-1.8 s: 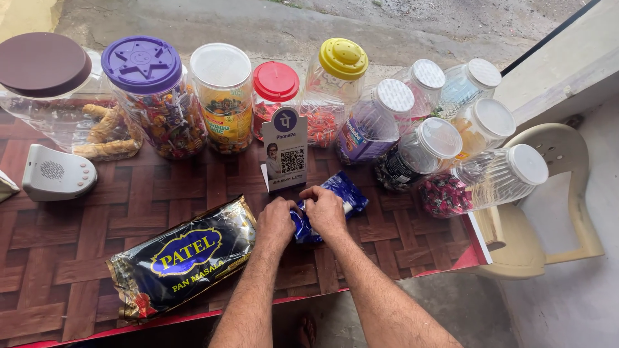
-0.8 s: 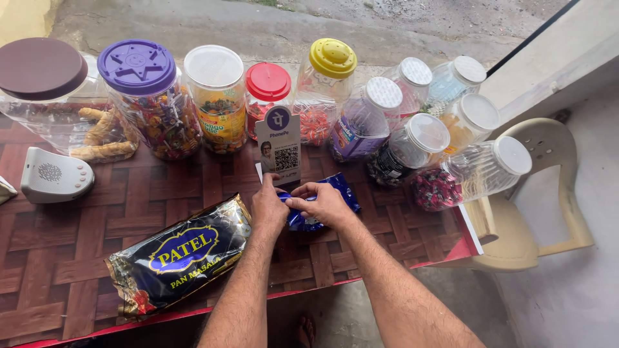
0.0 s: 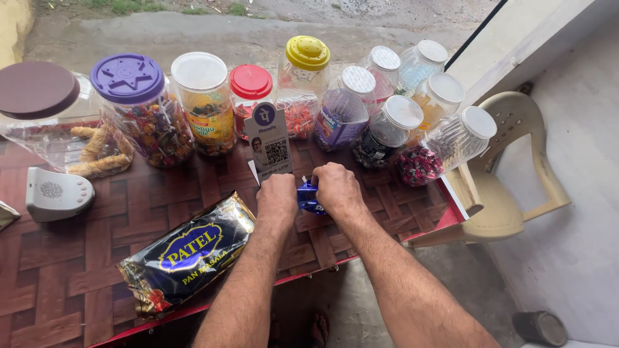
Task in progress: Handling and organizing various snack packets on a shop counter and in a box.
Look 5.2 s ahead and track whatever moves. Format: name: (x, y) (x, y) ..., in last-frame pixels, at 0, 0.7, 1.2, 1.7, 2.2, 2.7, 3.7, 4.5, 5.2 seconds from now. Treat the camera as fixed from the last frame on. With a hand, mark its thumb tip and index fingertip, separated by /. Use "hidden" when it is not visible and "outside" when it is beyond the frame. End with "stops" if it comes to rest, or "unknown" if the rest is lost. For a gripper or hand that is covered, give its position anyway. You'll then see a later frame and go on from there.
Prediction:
blue foil pouch: (309, 197) (326, 194) (337, 189) (336, 192) (327, 196) (314, 197) (314, 174) (316, 174) (327, 152)
left hand: (285, 192)/(288, 190) (309, 183)/(308, 180) (303, 196)/(300, 199) (294, 188)/(295, 208) (293, 190)/(294, 200) (275, 194)/(282, 198) (287, 181)/(291, 185) (291, 207)/(294, 200) (307, 205)/(279, 208)
right hand: (322, 187)/(315, 180) (319, 180)/(321, 176) (312, 194)/(307, 186) (314, 209)/(302, 187) (313, 200)/(306, 179) (309, 194)/(304, 191) (301, 181)/(303, 175) (314, 165)/(324, 152) (317, 156)/(343, 123)

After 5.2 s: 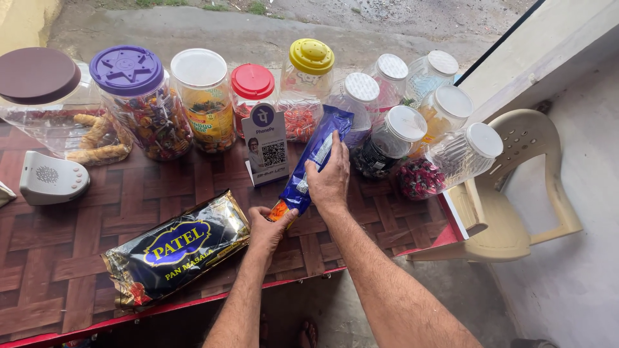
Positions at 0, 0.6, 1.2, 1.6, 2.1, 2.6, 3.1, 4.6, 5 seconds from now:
blue foil pouch: (317, 159) (322, 163) (318, 153) (327, 154) (312, 177) stops
orange and yellow sachet strips: (279, 210) (283, 222) (292, 226) (294, 237) (286, 210) (291, 213) (281, 219) (288, 218) (287, 218)
left hand: (296, 211)/(269, 211) (288, 218)/(278, 210) (299, 210)/(283, 203) (300, 234)/(293, 225) (289, 208)/(274, 197) (279, 198)/(280, 197) (275, 201)/(288, 199) (297, 197)/(296, 196) (296, 199)/(293, 192)
right hand: (309, 162)/(339, 131) (336, 173)/(341, 148) (324, 173)/(327, 152) (339, 176)/(334, 159) (292, 178)/(304, 177) (276, 189)/(291, 183) (281, 179)/(299, 185) (289, 171)/(290, 170) (295, 156)/(291, 175)

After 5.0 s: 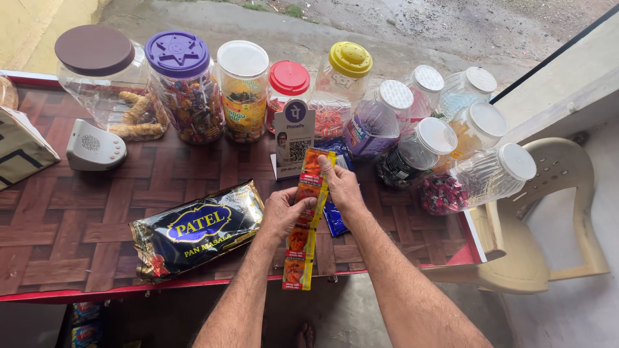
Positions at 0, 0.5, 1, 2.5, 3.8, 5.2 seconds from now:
orange and yellow sachet strips: (306, 218) (287, 202) (291, 189) (286, 202) (286, 221) (278, 198)
left hand: (317, 202)/(315, 195) (286, 176)/(286, 174) (284, 179)/(293, 188) (274, 170)/(275, 167) (282, 184)/(288, 183) (272, 189)/(275, 192)
right hand: (322, 159)/(315, 177) (287, 223)/(287, 217) (291, 182)/(286, 187) (285, 204)/(283, 201) (283, 159)/(278, 168) (270, 171)/(266, 182)

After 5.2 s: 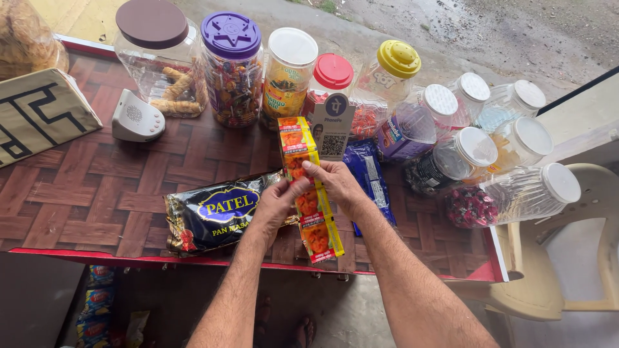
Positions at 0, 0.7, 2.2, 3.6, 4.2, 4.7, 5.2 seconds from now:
orange and yellow sachet strips: (309, 190) (287, 172) (286, 184) (281, 171) (290, 172) (292, 175) (298, 177)
left hand: (305, 181)/(305, 184) (278, 153)/(278, 150) (261, 154)/(264, 153) (259, 165)/(234, 170) (283, 180)/(279, 179) (286, 195)/(278, 187) (293, 200)/(272, 189)
right hand: (305, 163)/(298, 173) (292, 195)/(291, 192) (285, 191)/(283, 191) (285, 205)/(281, 200) (298, 198)/(307, 162) (298, 216)/(305, 215) (315, 203)/(333, 177)

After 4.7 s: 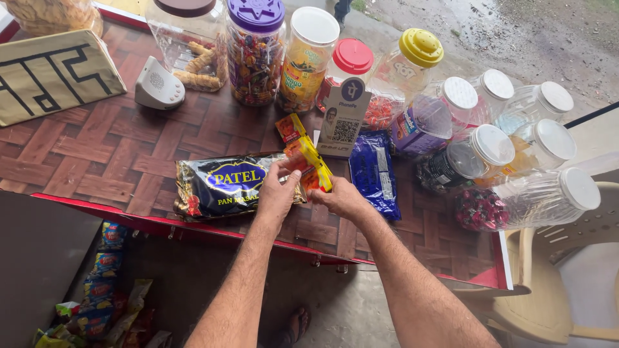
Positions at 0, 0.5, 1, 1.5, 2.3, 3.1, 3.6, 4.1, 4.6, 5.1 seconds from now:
left hand: (299, 172)/(291, 164) (305, 177)/(285, 165) (293, 171)/(293, 166) (287, 177)/(285, 168) (272, 198)/(273, 175) (271, 254)/(271, 231) (304, 288)/(312, 264) outside outside outside
right hand: (309, 194)/(315, 195) (326, 183)/(346, 159) (313, 178)/(327, 151) (298, 171)/(309, 147) (287, 201)/(294, 182) (293, 253)/(301, 224) (329, 297)/(348, 264) outside outside outside

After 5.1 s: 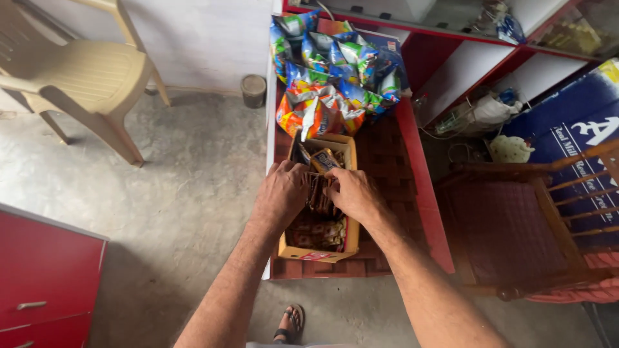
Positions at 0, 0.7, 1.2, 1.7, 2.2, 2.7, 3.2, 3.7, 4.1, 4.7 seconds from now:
left hand: (304, 181)/(304, 170) (316, 183)/(319, 174) (316, 186)/(318, 171) (322, 188)/(328, 176) (329, 197)/(328, 175) (319, 168)/(312, 155) (306, 165)/(306, 158) (308, 171)/(302, 148) (309, 171)/(307, 147) (310, 175)/(302, 155)
right hand: (326, 190)/(327, 174) (329, 191)/(336, 180) (335, 188)/(337, 179) (345, 181)/(341, 177) (333, 164)/(341, 153) (326, 172)/(334, 160) (314, 172)/(320, 170) (319, 205)/(314, 200) (323, 206)/(320, 206) (343, 192)/(347, 195)

